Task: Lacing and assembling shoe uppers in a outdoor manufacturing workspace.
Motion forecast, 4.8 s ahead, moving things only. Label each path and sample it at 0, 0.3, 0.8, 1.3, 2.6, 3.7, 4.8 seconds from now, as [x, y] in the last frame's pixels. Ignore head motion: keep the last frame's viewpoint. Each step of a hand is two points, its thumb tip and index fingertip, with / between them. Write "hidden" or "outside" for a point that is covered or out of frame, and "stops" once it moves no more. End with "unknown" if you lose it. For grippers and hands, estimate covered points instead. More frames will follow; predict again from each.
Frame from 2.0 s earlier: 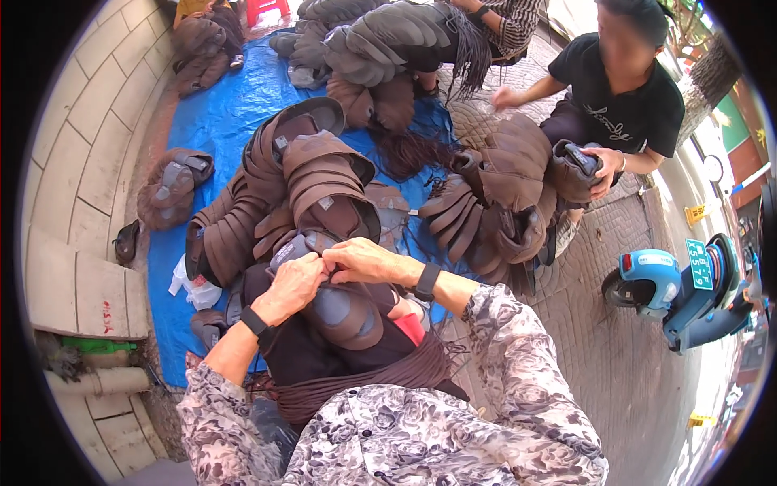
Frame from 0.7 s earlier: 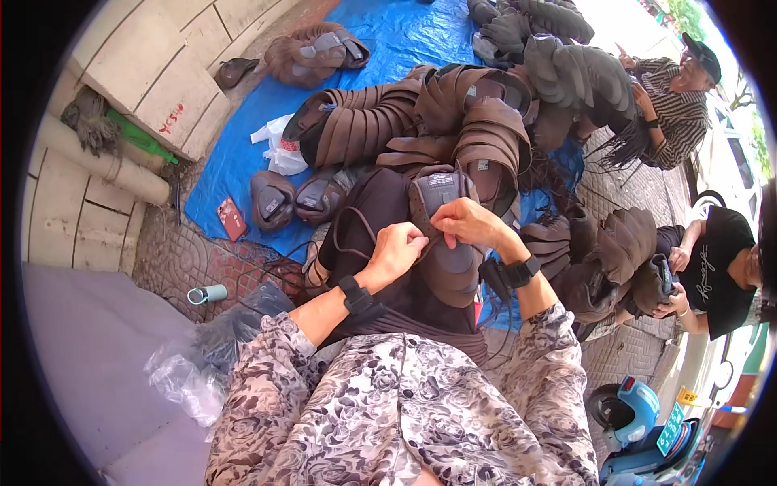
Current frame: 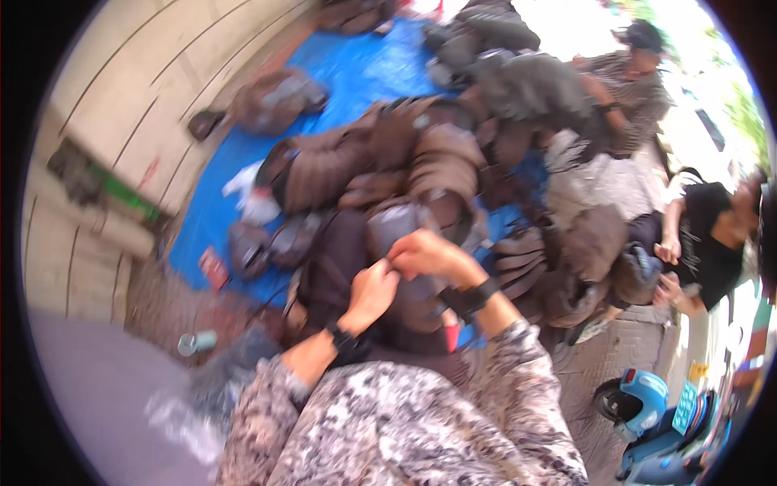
brown and gray shoe upper: [407, 270] [394, 280] [398, 278] [397, 279] [400, 258] [392, 253] [400, 262]
dark brown shoelace: [374, 278] [370, 277] [371, 268] [368, 275] [395, 248] [372, 199] [478, 180]
left hand: [392, 271]/[387, 273] [372, 284]/[364, 277] [378, 282]/[367, 266] [374, 287]/[365, 269] [377, 195]/[368, 195] [371, 181]/[373, 179] [422, 332]/[431, 304]
right hand: [397, 262]/[391, 262] [379, 269]/[377, 268] [379, 265]/[382, 261] [380, 271]/[374, 269] [402, 178]/[402, 172] [376, 190]/[370, 193] outside

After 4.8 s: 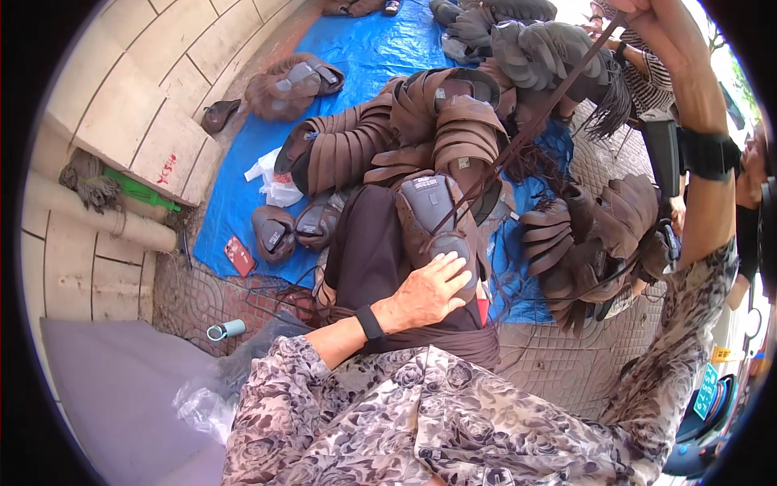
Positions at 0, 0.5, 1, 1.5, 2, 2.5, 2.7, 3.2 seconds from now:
dark brown shoelace: [516, 143] [513, 152] [509, 141] [540, 139] [546, 146] [548, 152] [542, 150] [542, 139]
left hand: [460, 303]/[469, 273] [422, 256]/[415, 247] [447, 243]/[447, 233] [447, 237]/[442, 232] [450, 242]/[446, 231] [449, 233]/[450, 228] [452, 239]/[450, 234] [458, 241]/[457, 237]

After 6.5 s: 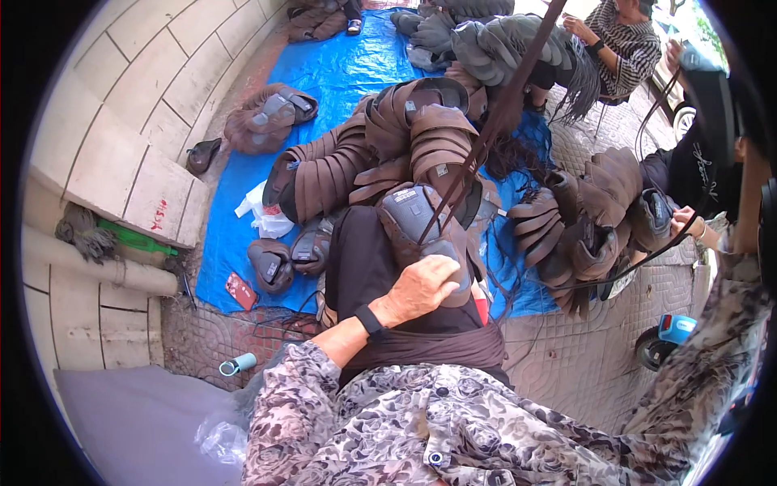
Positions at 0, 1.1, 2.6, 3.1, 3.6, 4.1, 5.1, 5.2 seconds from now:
dark brown shoelace: [492, 128] [425, 242] [429, 235] [430, 239] [427, 238] [438, 230] [407, 254] [408, 254]
left hand: [453, 285]/[458, 266] [417, 257]/[411, 239] [218, 325]/[219, 323] [206, 301]/[206, 295] [401, 205]/[404, 206] [437, 211]/[438, 216] [408, 248]/[407, 252] [407, 249]/[407, 254]

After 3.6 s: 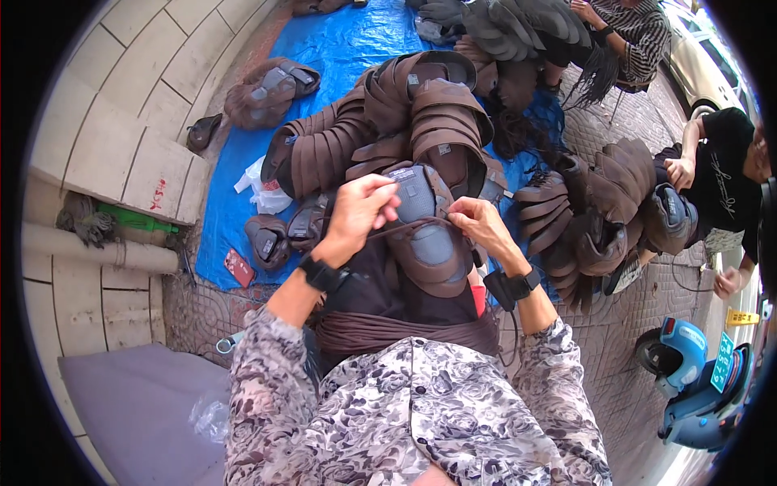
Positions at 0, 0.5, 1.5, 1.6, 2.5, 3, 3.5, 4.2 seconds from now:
dark brown shoelace: [421, 222] [435, 214] [400, 238] [401, 238] [403, 233] [400, 226] [425, 213] [411, 226]
left hand: [393, 187]/[397, 188] [434, 194]/[435, 199] [401, 232]/[401, 236] [400, 233]/[400, 238] [399, 227]/[394, 231] [397, 228]/[391, 223] [388, 241]/[397, 240] [388, 232]/[392, 233]
right hand: [450, 215]/[450, 217] [441, 212]/[445, 216] [419, 226]/[410, 220] [419, 226]/[409, 220] [416, 229]/[404, 223] [410, 223]/[405, 220] [515, 103]/[512, 95] [427, 212]/[421, 200]

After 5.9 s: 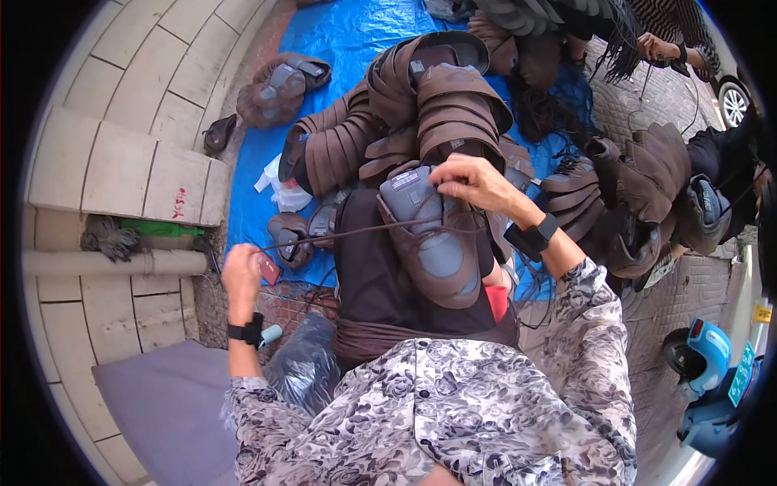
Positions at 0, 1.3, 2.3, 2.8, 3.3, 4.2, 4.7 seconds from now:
dark brown shoelace: [407, 224] [435, 227] [417, 227] [422, 230] [424, 227] [433, 227] [434, 233]
left hand: [256, 250]/[254, 245] [419, 240]/[418, 232] [404, 240]/[396, 237] [394, 233]/[396, 232] [384, 230]/[374, 215] [267, 314]/[267, 310] [254, 306]/[253, 301]
right hand: [443, 191]/[435, 179] [463, 227]/[460, 220] [439, 210]/[437, 202] [437, 218]/[438, 212] [449, 195]/[451, 194] [642, 164]/[639, 162] [647, 245]/[651, 236]

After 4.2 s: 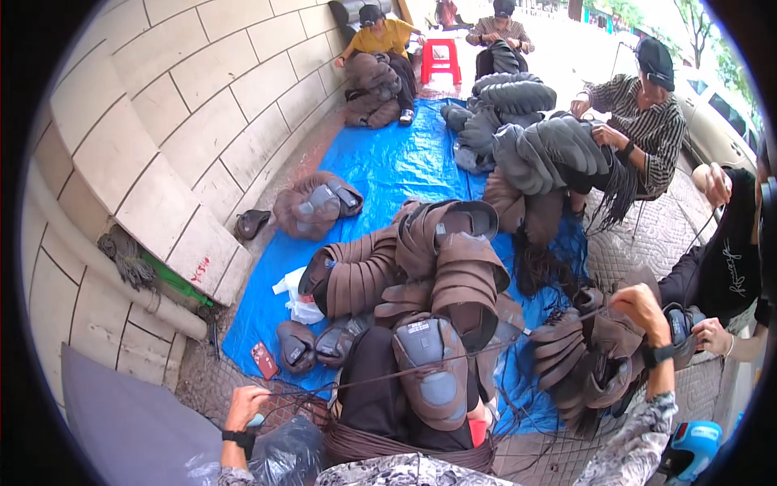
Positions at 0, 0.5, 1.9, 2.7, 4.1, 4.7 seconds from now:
dark brown shoelace: [433, 362] [434, 367] [410, 361] [413, 363] [427, 355] [424, 356]
left hand: [266, 398]/[266, 395] [255, 387]/[254, 383] [404, 357]/[405, 358] [412, 358]/[411, 366] [412, 366]/[407, 364] [402, 358]/[393, 355]
right hand: [617, 306]/[615, 304] [616, 372]/[621, 364] [435, 352]/[433, 340] [426, 363]/[418, 352] [459, 321]/[451, 314] [431, 343]/[436, 335]

